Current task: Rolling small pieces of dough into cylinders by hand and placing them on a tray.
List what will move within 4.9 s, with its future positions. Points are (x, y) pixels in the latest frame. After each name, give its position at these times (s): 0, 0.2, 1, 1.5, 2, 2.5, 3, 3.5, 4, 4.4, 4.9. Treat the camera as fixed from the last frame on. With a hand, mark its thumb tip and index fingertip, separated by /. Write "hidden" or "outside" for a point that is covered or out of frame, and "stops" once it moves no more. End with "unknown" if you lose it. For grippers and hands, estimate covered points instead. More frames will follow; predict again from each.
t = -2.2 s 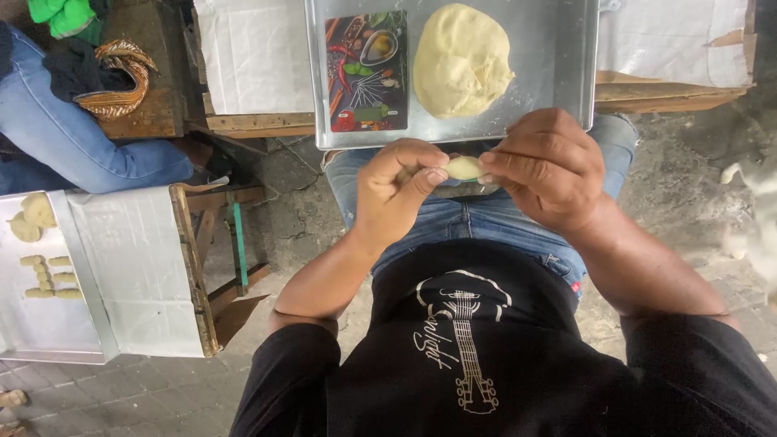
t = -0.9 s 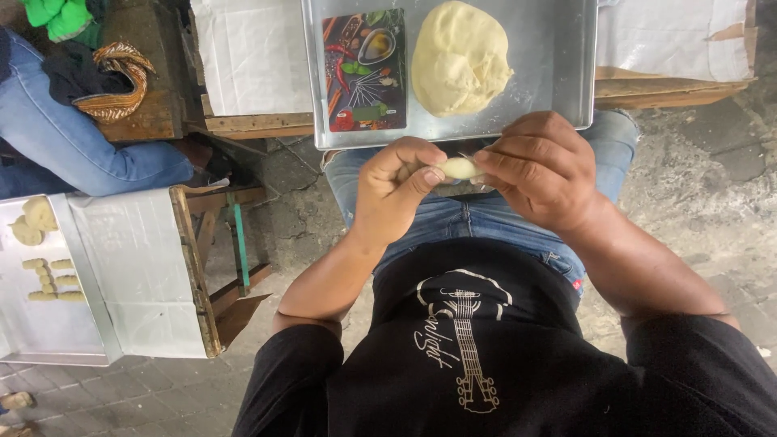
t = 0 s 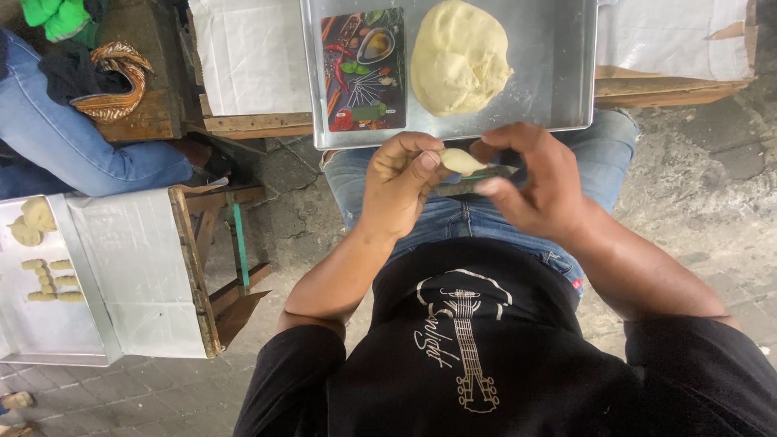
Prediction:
small tapered dough piece: (460, 160) (458, 163) (465, 175) (459, 169) (467, 178) (470, 177) (470, 181) (469, 184) (457, 169) (445, 147) (462, 159)
left hand: (434, 154)/(440, 146) (435, 156)/(441, 149) (447, 175)/(444, 164) (435, 165)/(443, 153) (466, 189)/(465, 162) (455, 186)/(459, 161) (461, 191)/(460, 168) (463, 195)/(463, 172) (459, 182)/(461, 148) (436, 155)/(445, 139) (453, 170)/(450, 143)
right hand: (478, 182)/(487, 139) (474, 166)/(466, 157) (492, 168)/(477, 173) (470, 174)/(468, 154) (479, 177)/(480, 161) (470, 191)/(477, 149) (474, 189)/(470, 155) (469, 192)/(466, 162) (481, 156)/(456, 170) (458, 176)/(468, 143) (469, 167)/(470, 146)

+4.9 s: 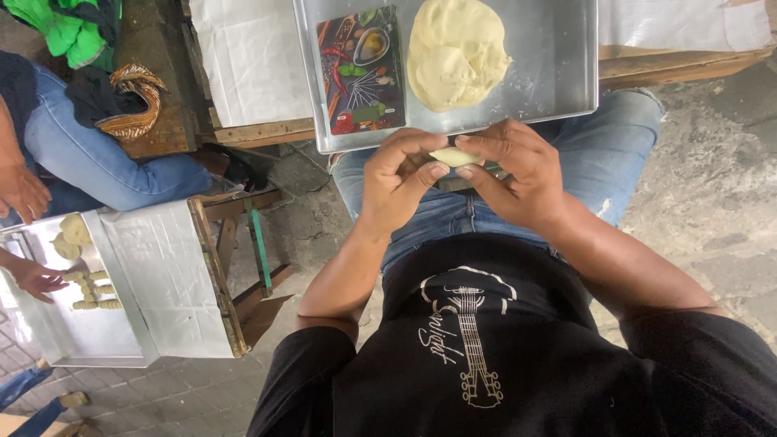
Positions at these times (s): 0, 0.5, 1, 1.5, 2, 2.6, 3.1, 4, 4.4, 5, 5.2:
small tapered dough piece: (454, 157) (465, 170) (455, 176) (460, 171) (440, 132) outside outside stops
left hand: (446, 168)/(441, 141) (459, 179)/(458, 158) (453, 182)/(451, 163) (458, 183)/(456, 168) (434, 137)/(446, 122) outside outside outside outside outside outside
right hand: (462, 163)/(459, 143) (472, 173)/(463, 158) (461, 179)/(456, 158) (472, 172)/(461, 161) (486, 124)/(451, 141) (481, 153)/(467, 155) (478, 163)/(466, 162) stops

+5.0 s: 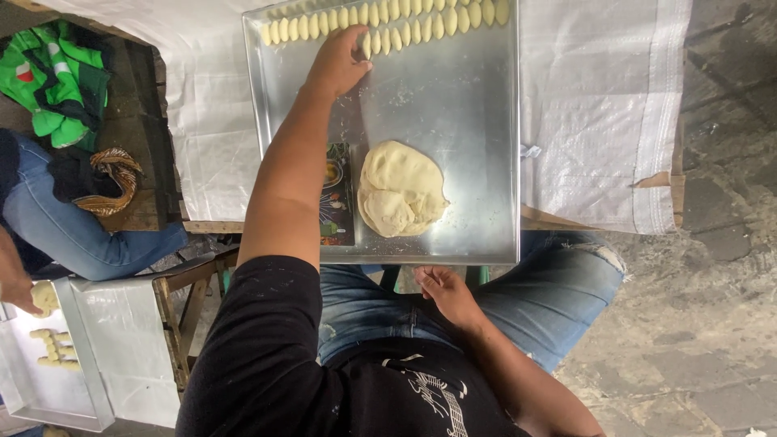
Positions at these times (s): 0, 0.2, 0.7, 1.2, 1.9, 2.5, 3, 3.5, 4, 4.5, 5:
left hand: (364, 67)/(365, 29) (362, 65)/(366, 27) (364, 66)/(367, 35) (364, 65)/(370, 35) (362, 45)/(366, 40) (363, 42)/(365, 33) (364, 40)/(364, 35) (348, 63)/(355, 50) (442, 229)/(436, 183) (438, 231)/(413, 180) (424, 223)/(437, 189)
right hand: (419, 276)/(414, 280) (419, 276)/(413, 279) (419, 276)/(412, 279) (420, 276)/(413, 278) (420, 273)/(414, 279) (420, 273)/(414, 277) (420, 272)/(414, 276) (422, 292)/(415, 289) (439, 225)/(453, 205) (462, 235)/(468, 219) (425, 260)/(416, 245)

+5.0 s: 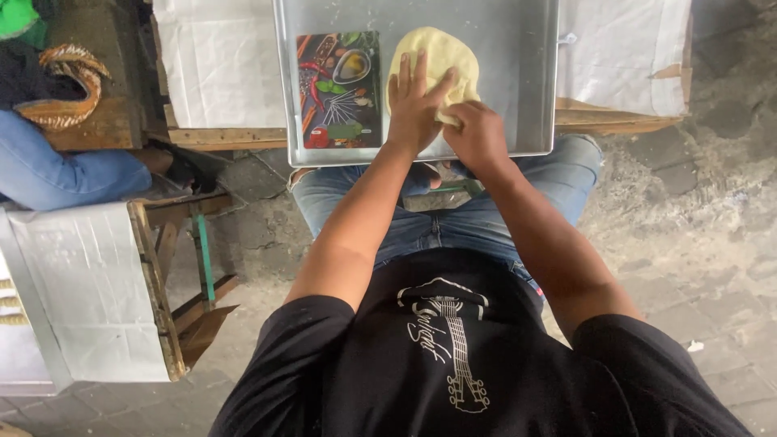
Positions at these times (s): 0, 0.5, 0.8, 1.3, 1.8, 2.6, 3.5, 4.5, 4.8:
small lump of dough: (450, 119) (478, 152) (455, 161) (486, 163) (479, 153) (479, 145) (324, 84) (434, 158) (441, 160)
left hand: (435, 116)/(453, 73) (461, 158)/(469, 123) (447, 162)/(455, 142) (427, 116)/(424, 84) (476, 160)/(486, 138) (431, 125)/(430, 94) (317, 105)/(313, 65) (424, 143)/(430, 132) (431, 166)/(429, 155)
right hand: (453, 129)/(445, 112) (484, 160)/(489, 140) (457, 167)/(461, 152) (492, 175)/(494, 155) (479, 168)/(481, 153) (505, 158)/(491, 138) (461, 196)/(452, 167) (419, 166)/(430, 143) (455, 151)/(448, 147)

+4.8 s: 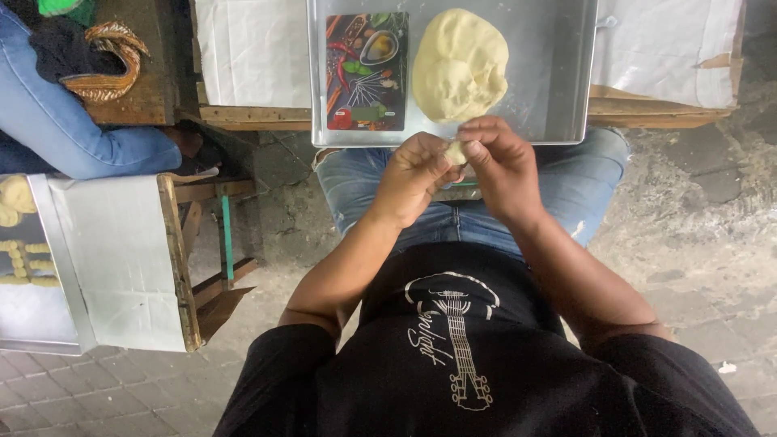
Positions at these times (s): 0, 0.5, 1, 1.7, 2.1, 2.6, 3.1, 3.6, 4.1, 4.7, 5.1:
small lump of dough: (455, 153) (456, 162) (456, 161) (463, 179) (458, 165) (458, 170) (454, 162) (463, 168) (452, 199) (474, 168) (492, 151)
left hand: (444, 160)/(443, 148) (461, 168)/(456, 150) (458, 157)/(444, 171) (476, 183)/(471, 165) (463, 169)/(453, 159) (466, 184)/(451, 153) (459, 167)/(451, 159) (458, 167)/(451, 165) (457, 214)/(451, 177) (462, 209)/(469, 161) (457, 173)/(462, 152)
right hand: (469, 143)/(462, 139) (474, 151)/(463, 152) (468, 163)/(461, 147) (478, 160)/(469, 165) (464, 168)/(456, 153) (486, 157)/(469, 150) (469, 177)/(483, 137) (462, 174)/(472, 157) (452, 210)/(451, 191) (471, 173)/(470, 158) (495, 154)/(490, 138)

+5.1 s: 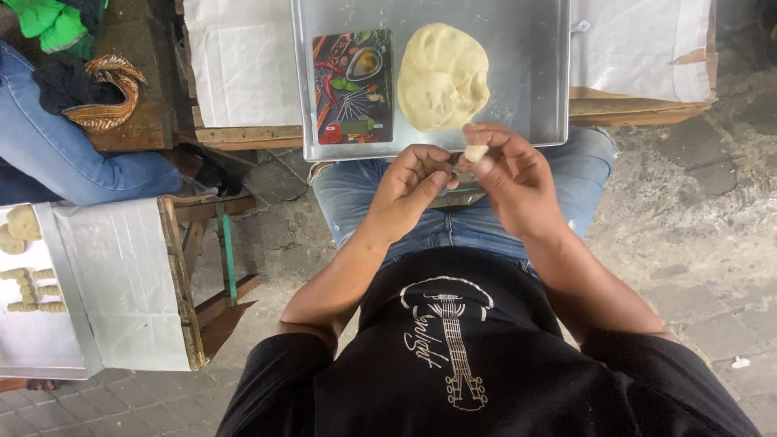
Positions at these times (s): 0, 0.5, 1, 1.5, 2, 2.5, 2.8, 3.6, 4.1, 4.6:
left hand: (444, 176)/(448, 155) (438, 175)/(442, 158) (439, 176)/(443, 160) (406, 151)/(429, 127) (367, 161)/(408, 107) (355, 169)/(404, 111) (398, 243)/(413, 153) (371, 198)/(429, 153) (354, 211)/(414, 167) (352, 187)/(392, 121)
right hand: (477, 156)/(472, 140) (491, 148)/(470, 143) (498, 139)/(474, 124) (446, 187)/(441, 191) (410, 279)/(400, 173) (407, 275)/(392, 166) (398, 306)/(373, 200) (388, 244)/(381, 170) (400, 261)/(382, 174) (391, 310)/(365, 212)

